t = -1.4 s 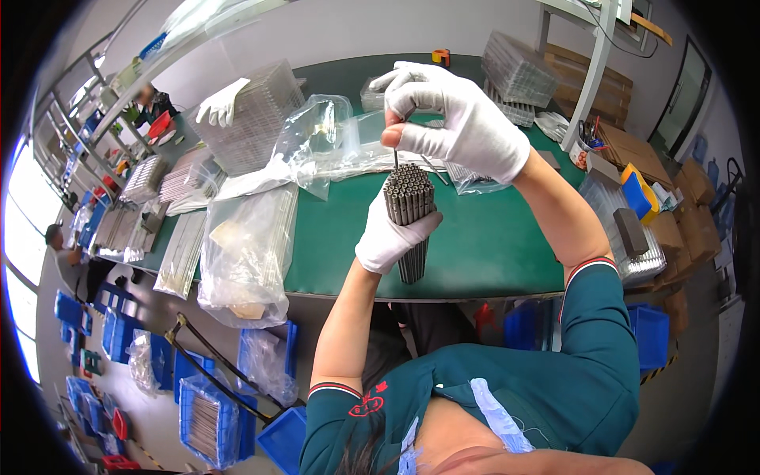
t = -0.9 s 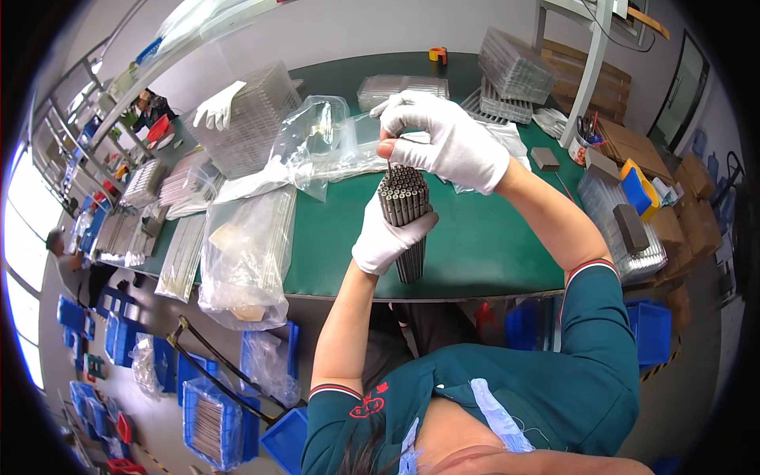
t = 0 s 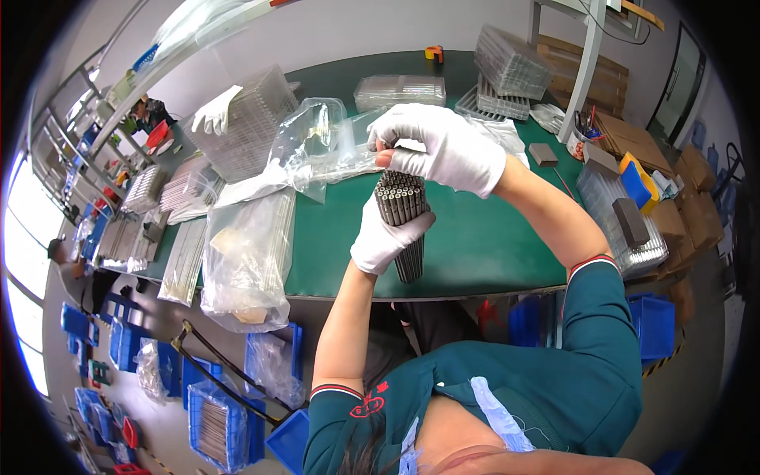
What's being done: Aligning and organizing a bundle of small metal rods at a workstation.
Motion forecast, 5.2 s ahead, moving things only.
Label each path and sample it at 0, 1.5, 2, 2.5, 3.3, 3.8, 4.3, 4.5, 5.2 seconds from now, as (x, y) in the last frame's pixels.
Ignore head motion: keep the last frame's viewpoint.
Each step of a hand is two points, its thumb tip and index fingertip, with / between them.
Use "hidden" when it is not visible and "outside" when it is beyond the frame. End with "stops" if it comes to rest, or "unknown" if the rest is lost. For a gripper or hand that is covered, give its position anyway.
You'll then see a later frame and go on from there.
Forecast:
thin metal pin: (386, 167) (395, 164) (403, 159) (404, 152) (401, 164) stops
right hand: (383, 164)/(387, 150) (393, 156)/(400, 144) (397, 151)/(407, 140) (397, 146)/(404, 136) (397, 156)/(407, 147) (394, 160)/(402, 150) (395, 153)/(403, 144) (392, 160)/(398, 151) (394, 160)/(403, 150)

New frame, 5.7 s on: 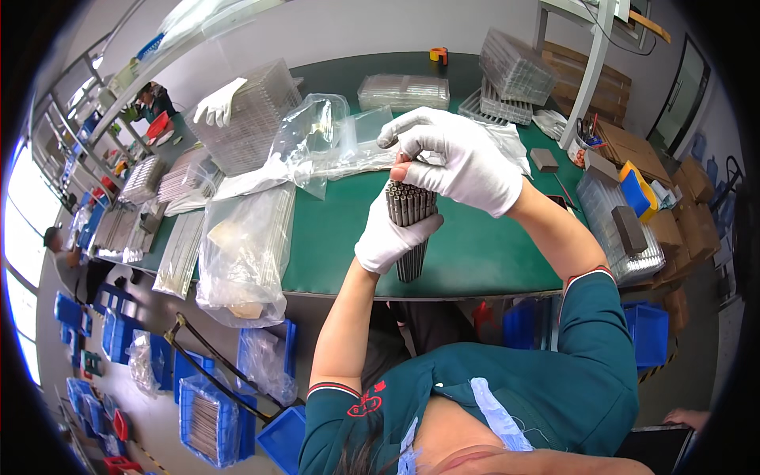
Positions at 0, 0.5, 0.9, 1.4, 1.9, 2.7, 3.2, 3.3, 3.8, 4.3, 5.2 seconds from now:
thin metal pin: (399, 163) (399, 153) (396, 166) (395, 161) (392, 164) (401, 160) (403, 166) (412, 149) (405, 169) (408, 157) (409, 164)

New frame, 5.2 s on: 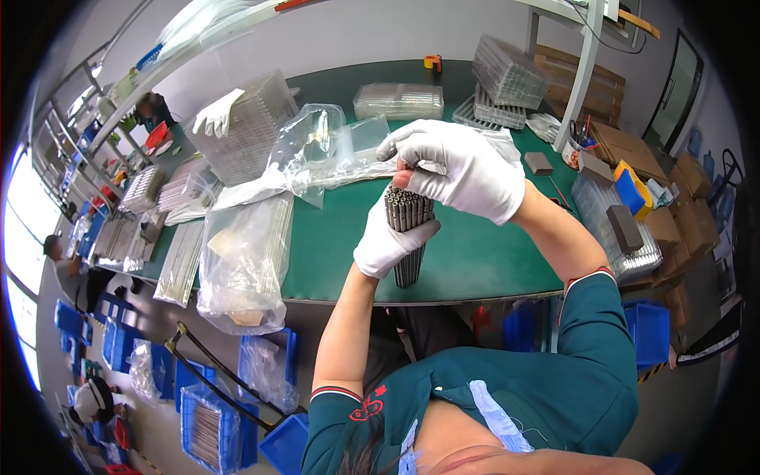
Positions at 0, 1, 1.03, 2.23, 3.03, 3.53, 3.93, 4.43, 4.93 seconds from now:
right hand: (401, 181)/(406, 167) (403, 163)/(411, 158) (403, 164)/(412, 158) (407, 170)/(413, 158) (402, 168)/(406, 156) (403, 165)/(408, 150) (403, 171)/(410, 159) (404, 176)/(411, 165) (405, 177)/(409, 165)

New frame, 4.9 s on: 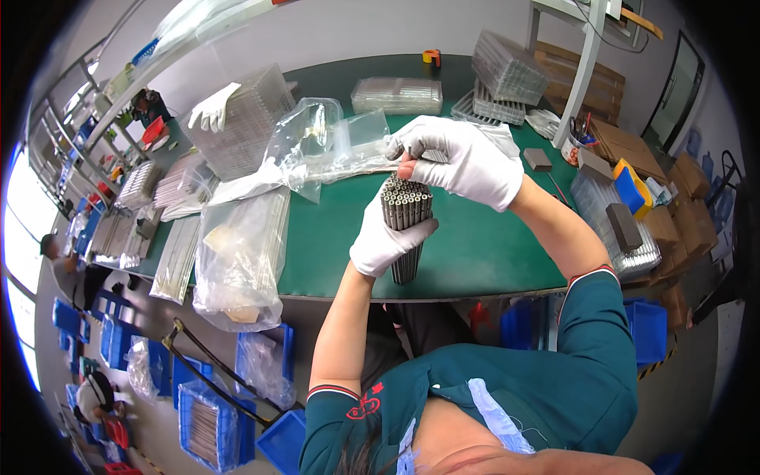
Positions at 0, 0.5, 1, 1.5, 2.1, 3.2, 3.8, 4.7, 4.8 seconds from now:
thin metal pin: (406, 173) (412, 160) (410, 163) (411, 158) (413, 164) (411, 170) (409, 170) (413, 157) (413, 158)
right hand: (403, 173)/(408, 161) (404, 148)/(404, 137) (406, 150)/(404, 139) (406, 145)/(406, 132) (408, 151)/(413, 141) (407, 165)/(408, 152) (406, 165)/(403, 152) (406, 157)/(414, 145) (406, 160)/(412, 149)

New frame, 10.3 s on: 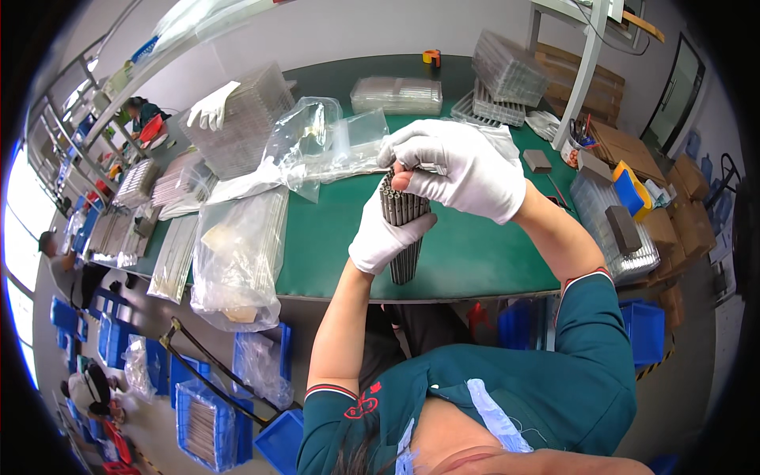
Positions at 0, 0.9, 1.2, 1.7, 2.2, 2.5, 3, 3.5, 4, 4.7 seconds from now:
thin metal pin: (401, 173) (411, 168) (408, 171) (412, 162) (410, 173) (417, 157) (414, 166) (411, 162) (420, 152) (425, 145)
right hand: (400, 184)/(402, 170) (407, 181)/(412, 165) (405, 181)/(407, 163) (405, 167)/(411, 161) (408, 184)/(412, 170) (407, 170)/(414, 159) (408, 181)/(414, 168) (408, 162)/(416, 157) (415, 150)/(416, 139) (416, 151)/(420, 144)

